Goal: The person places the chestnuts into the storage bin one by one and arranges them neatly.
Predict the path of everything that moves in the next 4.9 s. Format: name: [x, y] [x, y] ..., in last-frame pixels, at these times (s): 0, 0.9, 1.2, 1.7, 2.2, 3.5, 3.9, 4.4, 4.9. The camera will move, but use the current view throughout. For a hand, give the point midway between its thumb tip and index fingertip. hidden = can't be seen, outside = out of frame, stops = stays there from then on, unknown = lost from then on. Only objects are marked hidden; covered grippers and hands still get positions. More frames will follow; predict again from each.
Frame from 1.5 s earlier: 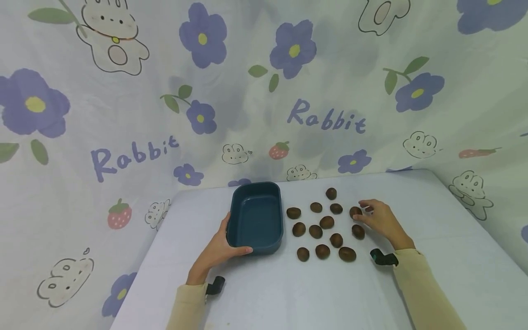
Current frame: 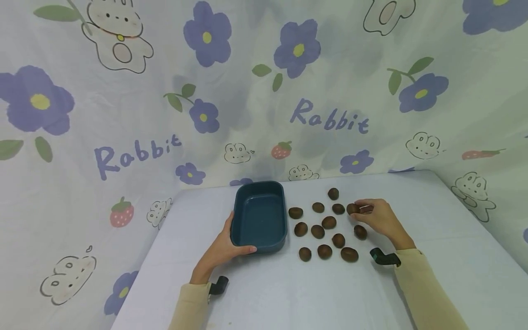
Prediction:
brown chestnut: [353, 209] [331, 209] [322, 207] [302, 207] [284, 210] [252, 229] [250, 234] [249, 238] [249, 239]
right hand: [346, 211] [326, 211] [318, 211] [295, 210] [276, 213] [243, 233] [240, 238] [240, 242] [239, 243]

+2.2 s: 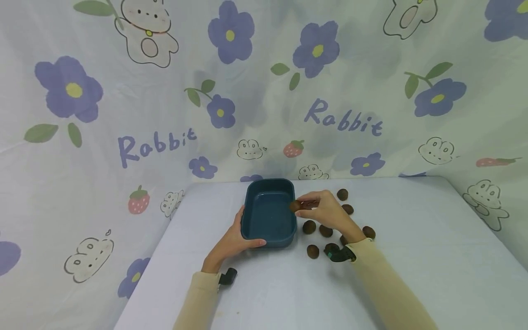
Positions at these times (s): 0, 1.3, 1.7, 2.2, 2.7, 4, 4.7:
brown chestnut: [296, 206] [263, 223] [261, 229] [260, 232] [259, 234] [257, 238] [257, 238]
right hand: [288, 209] [254, 228] [251, 232] [251, 236] [250, 237] [276, 207] [329, 201]

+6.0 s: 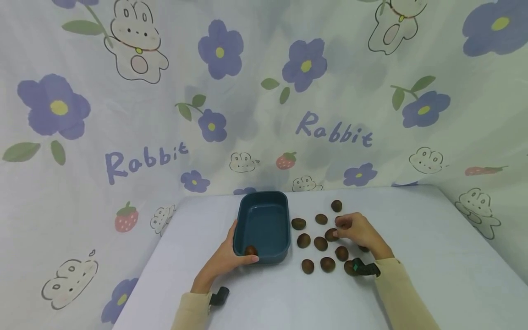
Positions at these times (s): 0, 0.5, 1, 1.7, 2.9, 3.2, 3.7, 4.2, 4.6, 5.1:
brown chestnut: [332, 235] [331, 235] [332, 235] [324, 230] [284, 233] [275, 235] [267, 239] [264, 246] stops
right hand: [327, 230] [326, 234] [326, 235] [318, 232] [278, 233] [268, 236] [258, 242] [256, 249] stops

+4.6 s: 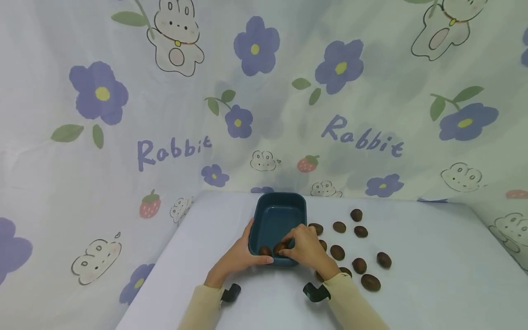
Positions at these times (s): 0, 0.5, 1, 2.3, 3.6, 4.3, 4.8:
right hand: [272, 251] [272, 250] [271, 251] [290, 224] [362, 218] [355, 227] [355, 228]

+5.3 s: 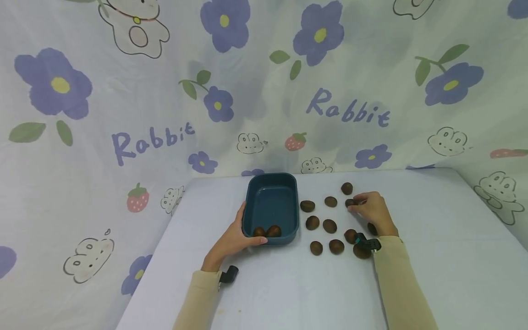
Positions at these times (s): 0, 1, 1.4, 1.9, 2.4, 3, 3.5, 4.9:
brown chestnut: [351, 204] [343, 195] [333, 192] [315, 195] [303, 202] [289, 213] [285, 221] [284, 230]
right hand: [344, 204] [337, 197] [327, 193] [309, 196] [294, 204] [281, 215] [276, 223] [274, 231]

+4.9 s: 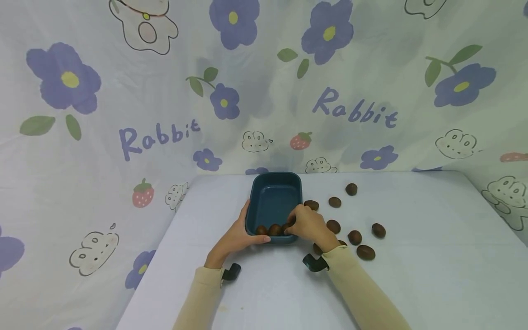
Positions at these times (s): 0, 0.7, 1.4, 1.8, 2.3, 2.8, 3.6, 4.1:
right hand: [278, 230] [294, 202] [315, 196] [312, 201] [308, 206] [306, 207] [305, 205] [305, 201]

